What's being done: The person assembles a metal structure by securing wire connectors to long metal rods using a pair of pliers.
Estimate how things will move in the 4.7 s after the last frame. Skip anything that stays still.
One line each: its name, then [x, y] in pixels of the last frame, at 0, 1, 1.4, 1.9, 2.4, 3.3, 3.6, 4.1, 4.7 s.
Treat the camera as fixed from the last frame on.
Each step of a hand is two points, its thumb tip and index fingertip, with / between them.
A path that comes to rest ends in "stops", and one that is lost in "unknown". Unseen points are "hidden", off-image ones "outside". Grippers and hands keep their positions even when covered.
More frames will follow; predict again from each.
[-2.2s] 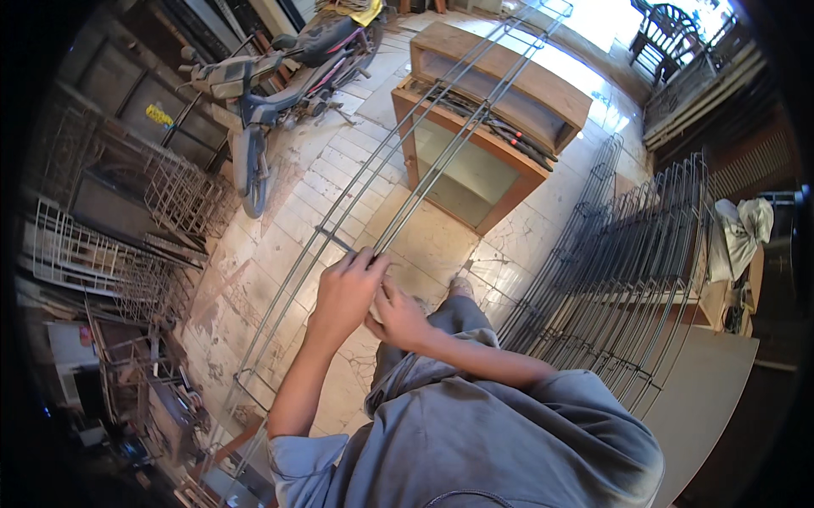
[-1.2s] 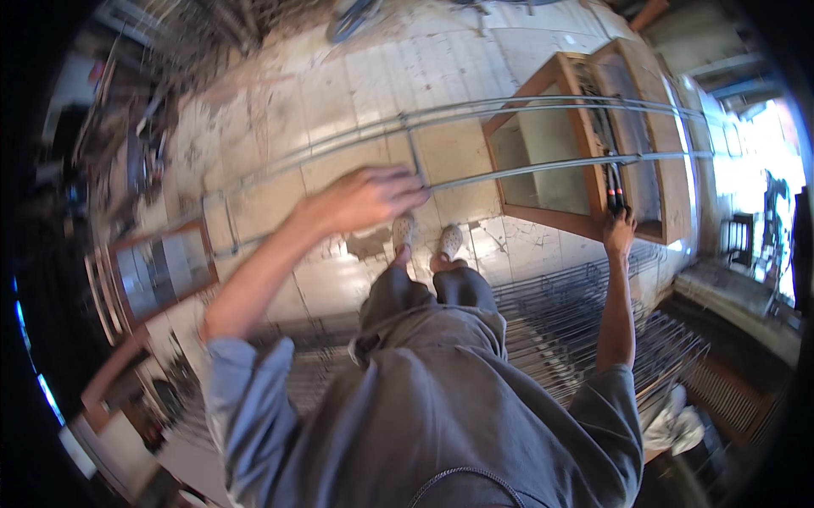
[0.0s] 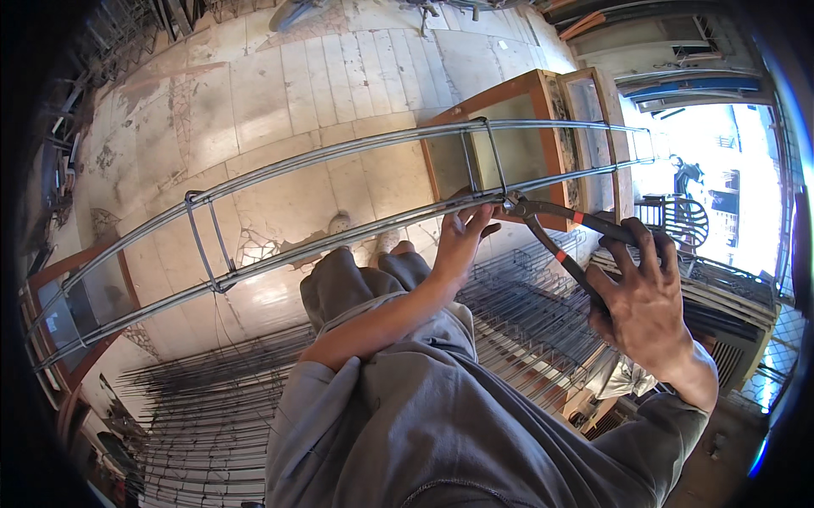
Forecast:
black pliers with orange bands: [568, 234] [574, 216] [572, 226] [567, 230] [578, 210] [578, 214] [573, 229] stops
left hand: [487, 209]/[479, 190] [473, 220]/[482, 219] [534, 199]/[554, 203] [528, 192]/[553, 200] [484, 199]/[489, 193] [479, 215]/[482, 217] [544, 222]/[562, 229] [550, 187]/[572, 197] [565, 207]/[584, 211]
right hand: [598, 310]/[597, 277] [627, 213]/[620, 229] [620, 237]/[612, 230] [617, 260]/[609, 219] [612, 240]/[613, 197] [611, 233]/[611, 214] [615, 222]/[613, 244] [627, 257]/[612, 224] [613, 238]/[608, 233]

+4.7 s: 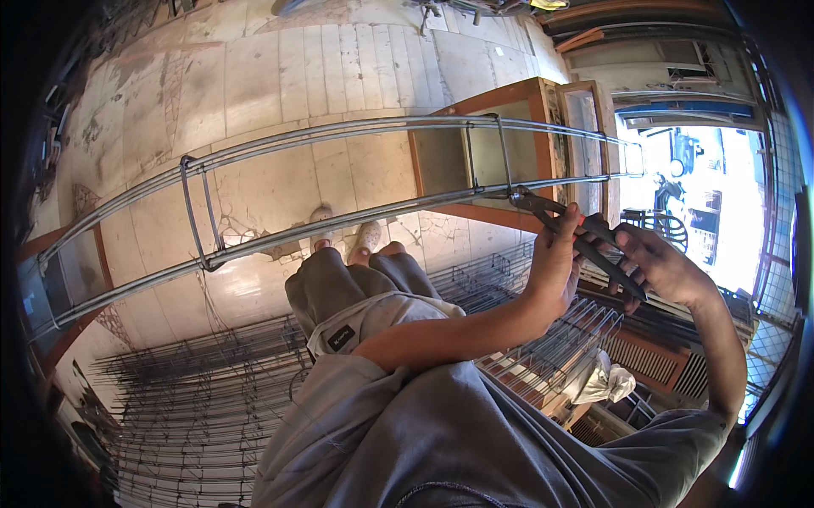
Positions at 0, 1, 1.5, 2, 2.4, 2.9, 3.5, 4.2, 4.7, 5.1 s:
black pliers with orange bands: [577, 230] [560, 277] [544, 269] [554, 273] [558, 292] [556, 292] [552, 286] [441, 300] [376, 317] [458, 305]
left hand: [569, 209]/[585, 215] [497, 250]/[491, 244] [491, 253]/[488, 256] [508, 212]/[510, 203] [545, 177]/[540, 168] [569, 166]/[568, 161] [566, 165]/[559, 152] [432, 287]/[422, 281] [397, 327]/[379, 304] [238, 307]/[259, 284]
right hand: [617, 241]/[609, 237] [590, 297]/[559, 311] [549, 319]/[527, 289] [546, 307]/[544, 287] [548, 318]/[548, 303] [546, 317]/[545, 303] [547, 308]/[539, 303] [474, 323]/[469, 305] [399, 349]/[401, 333] [471, 357]/[472, 337]

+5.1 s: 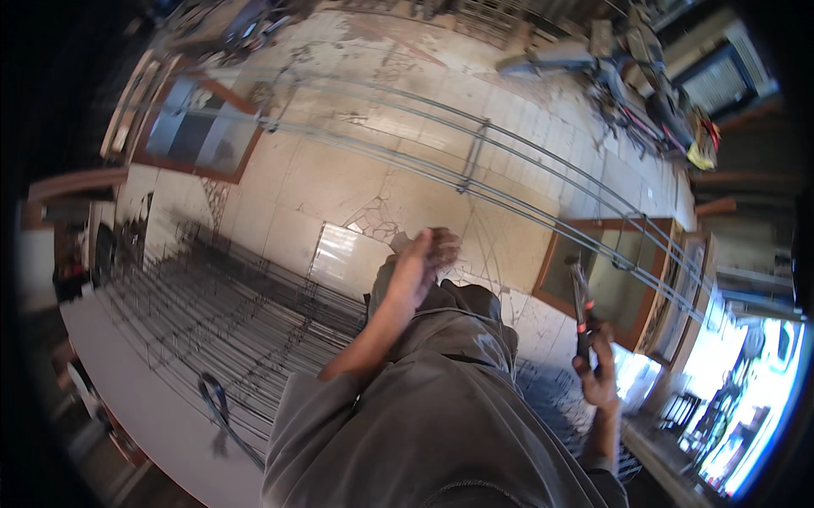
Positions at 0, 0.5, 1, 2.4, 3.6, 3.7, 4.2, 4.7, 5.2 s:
black pliers with orange bands: [584, 314] [551, 215] [552, 204] [519, 175] [517, 191] [517, 194] [527, 203] [545, 223] [539, 219]
left hand: [433, 231]/[450, 232] [464, 209]/[460, 193] [495, 213]/[496, 197] [497, 208]/[495, 195] [492, 213]/[498, 206] [490, 212]/[497, 207] [492, 288]/[494, 251] [543, 243]/[559, 208] [480, 248]/[474, 220]
right hand: [571, 359]/[579, 344] [598, 273]/[590, 243] [606, 254]/[593, 220] [590, 187]/[572, 170] [572, 245]/[568, 212] [553, 240]/[565, 213] [566, 189]/[581, 233] [562, 172]/[570, 218] [561, 260]/[589, 210]

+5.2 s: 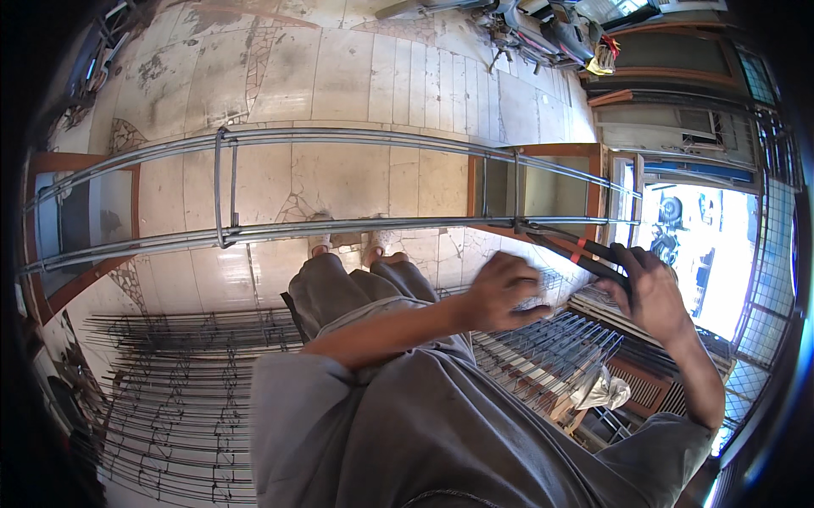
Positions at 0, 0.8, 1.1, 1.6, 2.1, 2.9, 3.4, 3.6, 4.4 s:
left hand: [540, 289]/[536, 273] [505, 230]/[501, 229] [507, 229]/[502, 231] [514, 236]/[505, 226] [511, 238]/[502, 229] [513, 300]/[512, 271] [580, 266]/[593, 249] [579, 252]/[589, 237] [569, 259]/[588, 239]
right hand: [607, 285]/[620, 244] [598, 262]/[599, 235] [598, 261]/[597, 233] [612, 282]/[612, 261] [599, 281]/[611, 263] [610, 274]/[610, 276] [618, 261]/[608, 272] [604, 285]/[627, 254] [599, 292]/[620, 255]

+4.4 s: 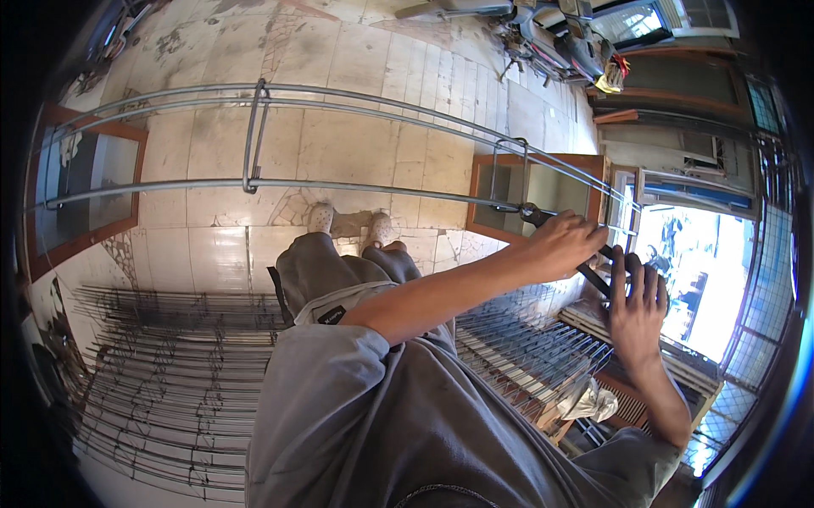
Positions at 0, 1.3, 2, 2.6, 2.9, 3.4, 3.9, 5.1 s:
black pliers with orange bands: [581, 249] [579, 273] [567, 267] [531, 312] [503, 308] [497, 311] [555, 301] [585, 250]
left hand: [575, 256]/[594, 237] [579, 282]/[605, 255] [544, 291]/[537, 263] [526, 271]/[507, 293] [469, 264]/[449, 276] [521, 281]/[499, 286] [566, 243]/[564, 256] [472, 231]/[467, 239]
right hand: [603, 287]/[626, 250] [616, 271]/[598, 291] [583, 306]/[589, 290] [539, 358]/[526, 342] [500, 355]/[501, 315] [487, 331]/[492, 303] [552, 301]/[547, 293] [594, 250]/[591, 247]

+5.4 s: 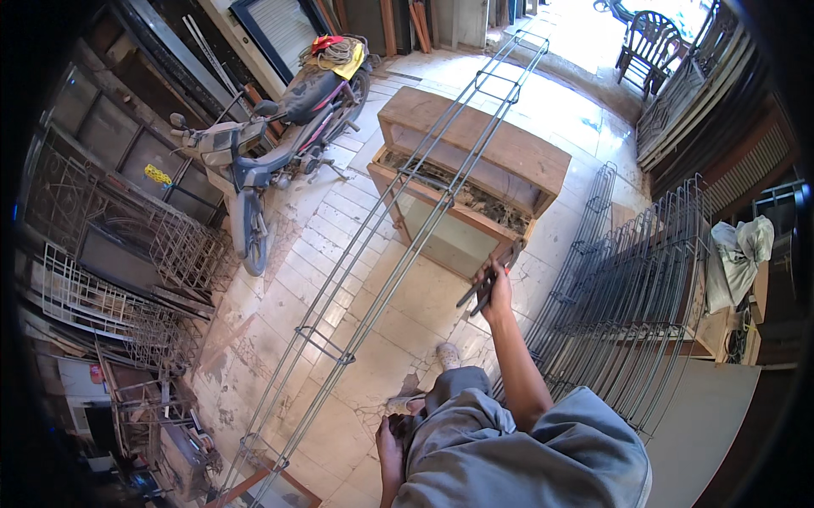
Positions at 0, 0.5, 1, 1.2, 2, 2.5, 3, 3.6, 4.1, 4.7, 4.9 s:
black pliers with orange bands: [488, 279] [432, 387] [396, 447] [369, 467] [324, 483] outside outside outside outside outside outside
left hand: [380, 418]/[393, 415] [345, 451]/[354, 444] [320, 504]/[322, 499] outside/[315, 504] outside outside outside stops
right hand: [494, 263]/[490, 263] [436, 398]/[435, 390] [397, 452]/[398, 443] [371, 471]/[378, 466] [332, 497]/[330, 483] outside outside outside outside outside outside

